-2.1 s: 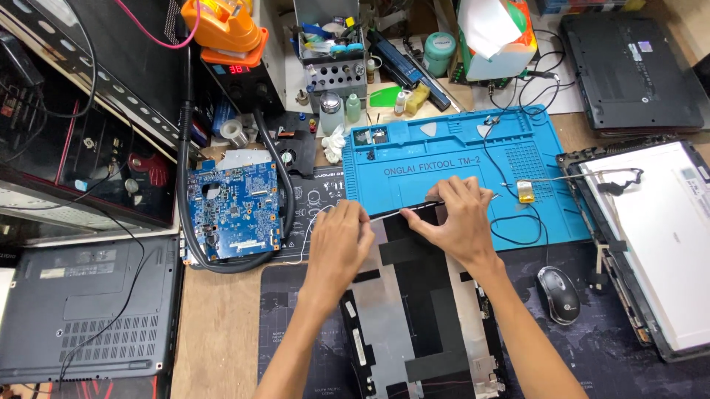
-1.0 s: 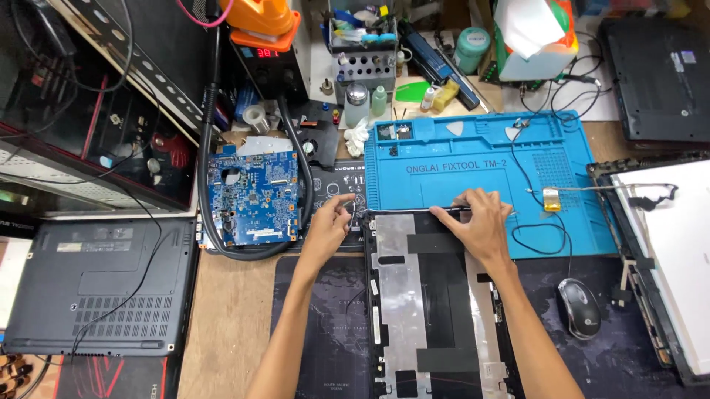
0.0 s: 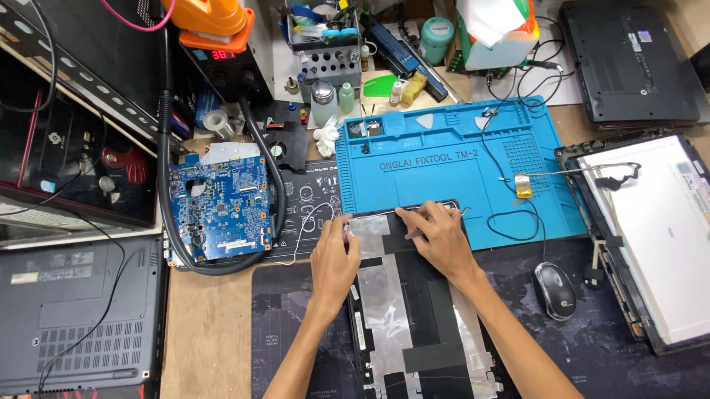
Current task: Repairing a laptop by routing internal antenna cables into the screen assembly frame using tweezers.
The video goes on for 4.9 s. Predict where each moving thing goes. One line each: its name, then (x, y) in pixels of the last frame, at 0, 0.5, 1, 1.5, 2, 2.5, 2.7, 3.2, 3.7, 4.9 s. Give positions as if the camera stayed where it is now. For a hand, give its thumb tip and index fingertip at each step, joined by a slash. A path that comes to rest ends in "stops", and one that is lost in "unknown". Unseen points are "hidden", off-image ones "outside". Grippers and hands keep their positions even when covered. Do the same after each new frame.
thin white antenna cable: (355, 216) (362, 216) (375, 214) (365, 215) (350, 216) (351, 216) (354, 216) (342, 220) (337, 229) (344, 216)
metal tweezers: (435, 224) (431, 228) (428, 230) (424, 232) (414, 231) (410, 231) (410, 231) (409, 231) (409, 233) (407, 227)
left hand: (349, 239)/(350, 217) (367, 224)/(364, 218) (375, 217)/(372, 219) (365, 219)/(363, 221) (348, 218)/(349, 220) (347, 219)/(347, 222) (350, 220)/(348, 223) (343, 235)/(340, 222) (344, 241)/(325, 233) (354, 238)/(339, 228)
right hand: (409, 222)/(402, 219) (412, 226)/(392, 214) (409, 227)/(391, 216) (404, 229)/(382, 216) (393, 229)/(372, 219) (388, 227)/(372, 219) (386, 227)/(372, 221) (388, 230)/(369, 220) (385, 226)/(362, 220) (388, 216)/(358, 209)

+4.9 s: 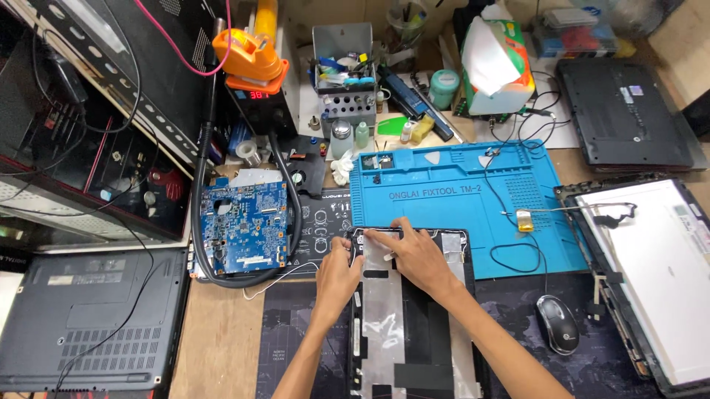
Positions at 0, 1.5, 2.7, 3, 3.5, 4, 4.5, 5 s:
black laptop screen back cover with foil lining: (413, 324) (385, 303) stops
thin white antenna cable: (355, 238) (440, 245) (390, 260) (370, 235) (382, 242) stops
metal tweezers: (413, 252) (487, 259) (520, 234) (510, 236) stops
left hand: (363, 259)/(349, 249) (438, 246)/(444, 237) (456, 242)/(455, 239) (455, 241)/(453, 238) (457, 239)/(455, 238) (454, 242)/(451, 241) stops
right hand: (395, 241)/(368, 232) (472, 251)/(474, 240) (510, 233)/(515, 232) (499, 232)/(502, 233) (498, 233)/(500, 234) (494, 236)/(497, 236) stops

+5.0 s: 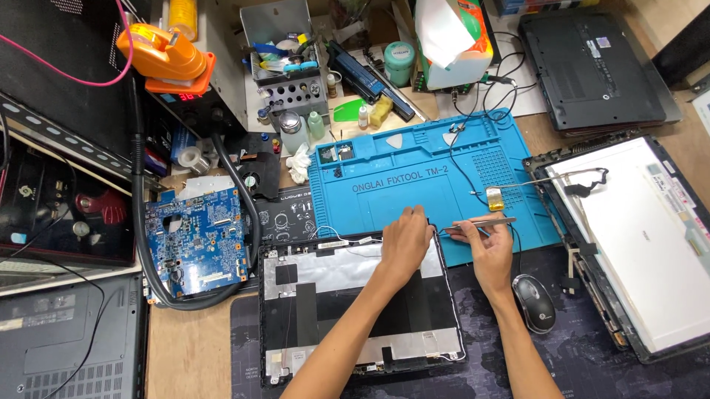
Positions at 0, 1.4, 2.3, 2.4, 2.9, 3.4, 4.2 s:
left hand: (429, 229)/(420, 224) (424, 231)/(423, 231) (433, 231)/(430, 236) (432, 232)/(429, 235) (423, 229)/(423, 226) stops

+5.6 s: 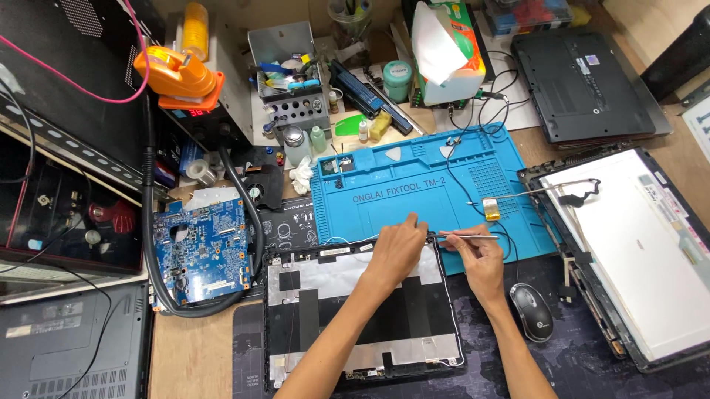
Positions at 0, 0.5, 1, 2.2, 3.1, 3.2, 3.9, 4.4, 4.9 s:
thin white antenna cable: (351, 243) (418, 227) (412, 214) (362, 212) (365, 220) (366, 220) (364, 220) (364, 219) (387, 219)
left hand: (417, 236)/(418, 235) (411, 217)/(409, 216) (410, 201)/(395, 202) (413, 229)/(414, 228) (422, 226)/(423, 223) (423, 225)/(424, 223) (420, 228)/(421, 224) (414, 230)/(412, 228) (387, 239)/(380, 232)

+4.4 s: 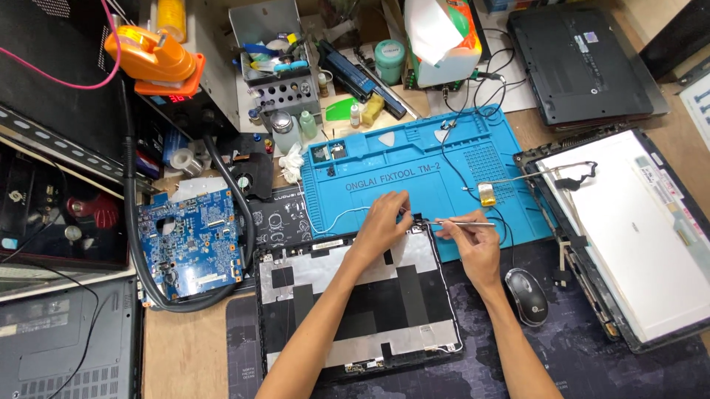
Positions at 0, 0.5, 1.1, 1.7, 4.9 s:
black laptop screen back cover with foil lining: (357, 303) (360, 307) (350, 303) (371, 270) (364, 271)
thin white antenna cable: (357, 208) (381, 208) (356, 200) (294, 191) (279, 210)
metal tweezers: (460, 223) (461, 225) (484, 215) (488, 216) (464, 197)
left hand: (409, 218)/(407, 216) (381, 228)/(374, 221) (355, 231)/(353, 235) (312, 218)/(319, 218) unknown
right hand: (443, 224)/(446, 223) (443, 225)/(445, 224) (481, 213)/(470, 215) (489, 215)/(474, 202) (459, 208)/(456, 201)

